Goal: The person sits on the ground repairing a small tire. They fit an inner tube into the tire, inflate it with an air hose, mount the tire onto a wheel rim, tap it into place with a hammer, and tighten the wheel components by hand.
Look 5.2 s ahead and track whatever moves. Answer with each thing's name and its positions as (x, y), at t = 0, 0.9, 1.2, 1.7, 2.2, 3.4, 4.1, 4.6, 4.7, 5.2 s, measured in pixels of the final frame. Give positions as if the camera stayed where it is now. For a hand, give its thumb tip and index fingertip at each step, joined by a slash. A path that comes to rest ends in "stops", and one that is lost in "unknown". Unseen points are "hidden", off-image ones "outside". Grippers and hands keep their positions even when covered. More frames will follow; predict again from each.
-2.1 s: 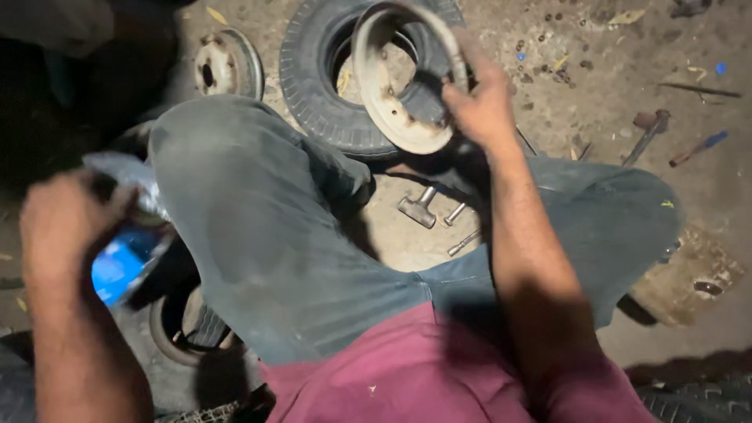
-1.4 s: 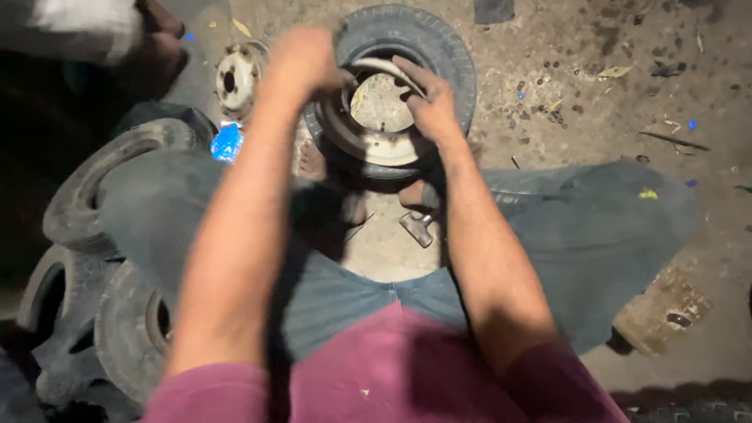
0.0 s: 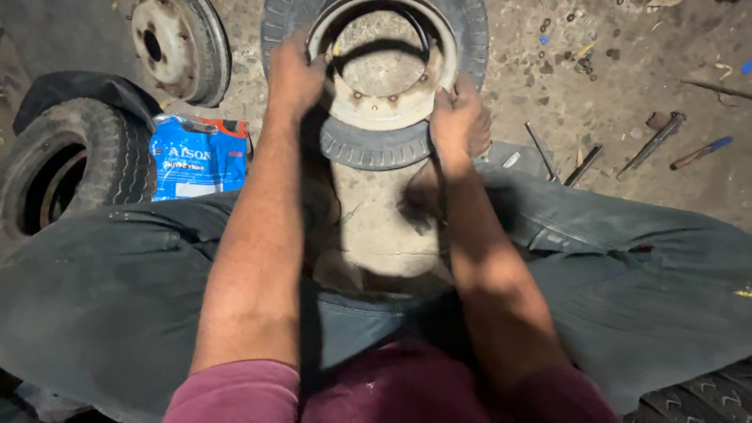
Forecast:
white metal wheel rim: (382, 63) (376, 56) (376, 50) stops
long-handled sledgehammer: hidden hidden hidden hidden hidden hidden hidden outside outside (380, 118)
left hand: (328, 50)/(321, 18) (393, 109)/(372, 102) (372, 104)/(367, 101) (392, 102)/(378, 101) (318, 62)/(247, 40) (344, 69)/(257, 38) (343, 65)/(260, 34) (342, 62)/(256, 28) (335, 53)/(257, 25) (248, 23)/(266, 15)

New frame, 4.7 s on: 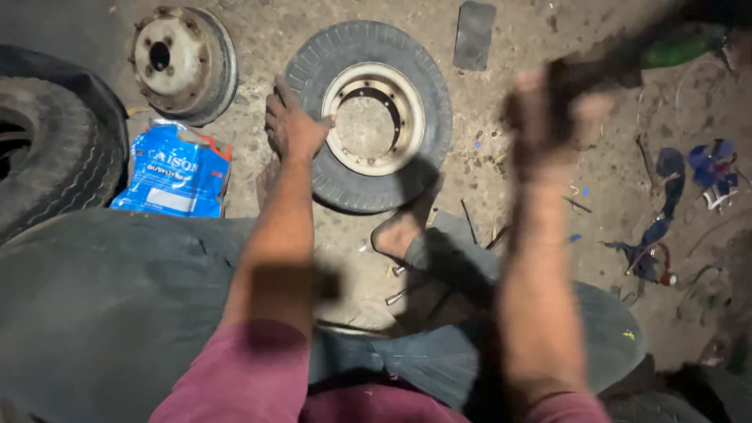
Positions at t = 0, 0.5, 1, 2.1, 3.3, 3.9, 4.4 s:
long-handled sledgehammer: (611, 65) (365, 167) hidden (478, 153) hidden hidden (475, 59)
left hand: (330, 111)/(271, 73) (276, 70)/(280, 68) (339, 119)/(272, 73) (339, 119)/(272, 73) (340, 116)/(275, 77) stops
right hand: (521, 78)/(528, 93) (344, 182)/(349, 182) (698, 147)/(683, 166) (435, 178)/(449, 185) unknown

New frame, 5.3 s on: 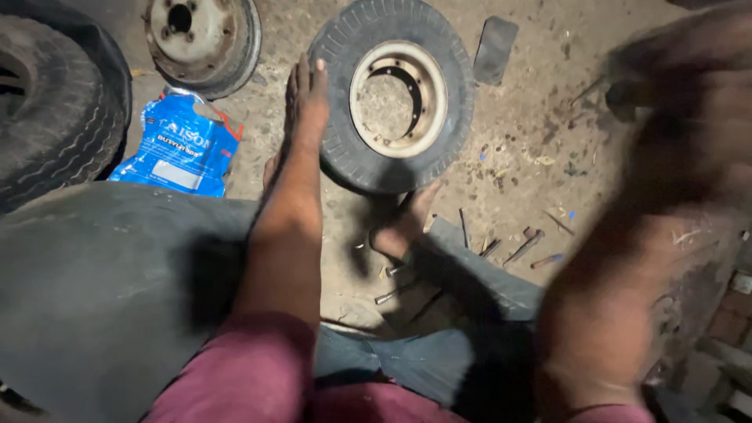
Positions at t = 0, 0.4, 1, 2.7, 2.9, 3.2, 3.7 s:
small black tire: (390, 96) (390, 96) (390, 96) hidden (404, 108) (400, 98) (428, 99)
white metal wheel rim: (398, 99) (398, 99) (398, 99) hidden (385, 86) (403, 100) (445, 68)
long-handled sledgehammer: (411, 135) (379, 160) hidden outside outside hidden hidden
left hand: (323, 49)/(301, 34) (333, 54)/(307, 24) (349, 58)/(308, 31) (362, 133)/(376, 115) (359, 150)/(377, 132) (377, 166)/(403, 138) (450, 127)/(465, 77)
right hand: (614, 93)/(619, 105) (364, 161)/(375, 175) (571, 173)/(612, 162) unknown

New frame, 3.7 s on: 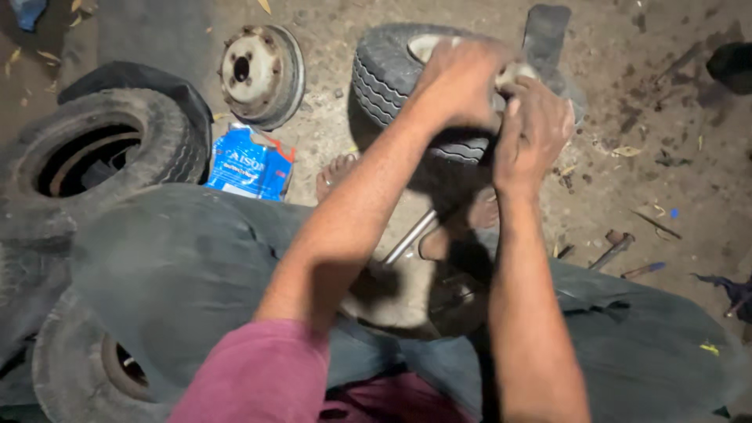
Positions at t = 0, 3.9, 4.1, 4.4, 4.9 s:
small black tire: (458, 94) (431, 132) (422, 124) (423, 126) (418, 105)
white metal wheel rim: (470, 59) (431, 119) (427, 118) (425, 119) (427, 109)
right hand: (510, 101)/(513, 94) (490, 120)/(522, 120) (474, 118)/(515, 117) (506, 122)/(532, 119) (594, 151)/(602, 148)

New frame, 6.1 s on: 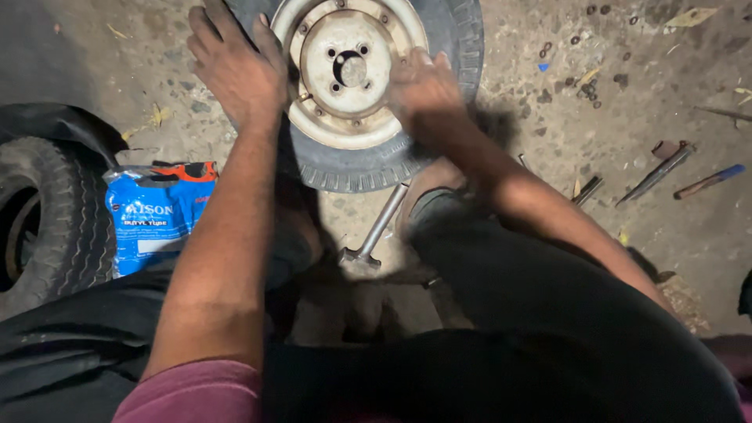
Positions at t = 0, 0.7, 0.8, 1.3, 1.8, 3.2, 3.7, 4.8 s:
small black tire: (350, 68) (340, 68) (343, 74) (343, 81) (354, 82) stops
left hand: (261, 21)/outside (255, 27)/outside (254, 26)/outside (256, 28)/(205, 5) (259, 25)/(209, 7) (260, 27)/(210, 8) (263, 31)/(216, 15) (259, 28)/(208, 7)
right hand: (402, 104)/(392, 93) (575, 48)/(579, 40) (574, 55)/(575, 45) (445, 81)/(444, 71) (398, 99)/(393, 85) (389, 101)/(394, 92) stops

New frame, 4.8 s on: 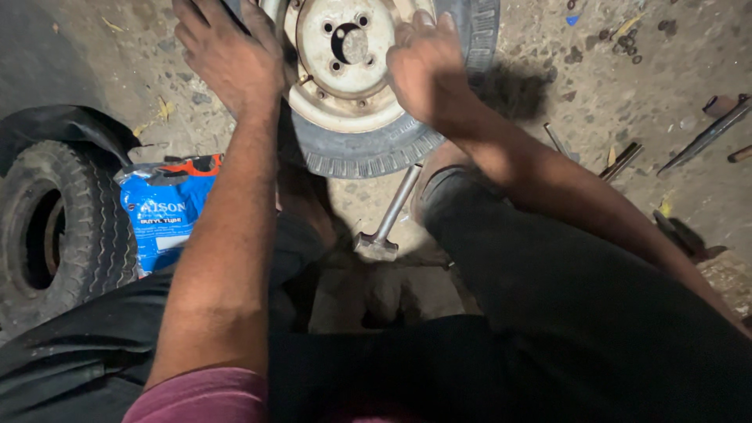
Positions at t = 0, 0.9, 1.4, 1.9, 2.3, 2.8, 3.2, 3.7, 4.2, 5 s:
left hand: (251, 4)/outside (245, 5)/outside (250, 9)/(204, 0) (255, 15)/(221, 11) (257, 13)/(222, 15) (261, 19)/(231, 23) unknown
right hand: (392, 74)/(401, 63) (610, 35)/(611, 29) (577, 1)/outside (421, 61)/(422, 49) (358, 101)/(364, 91) (372, 93)/(367, 93) (364, 104)/(361, 98) (360, 105)/(361, 97) (369, 101)/(359, 99) (364, 101)/(351, 94)

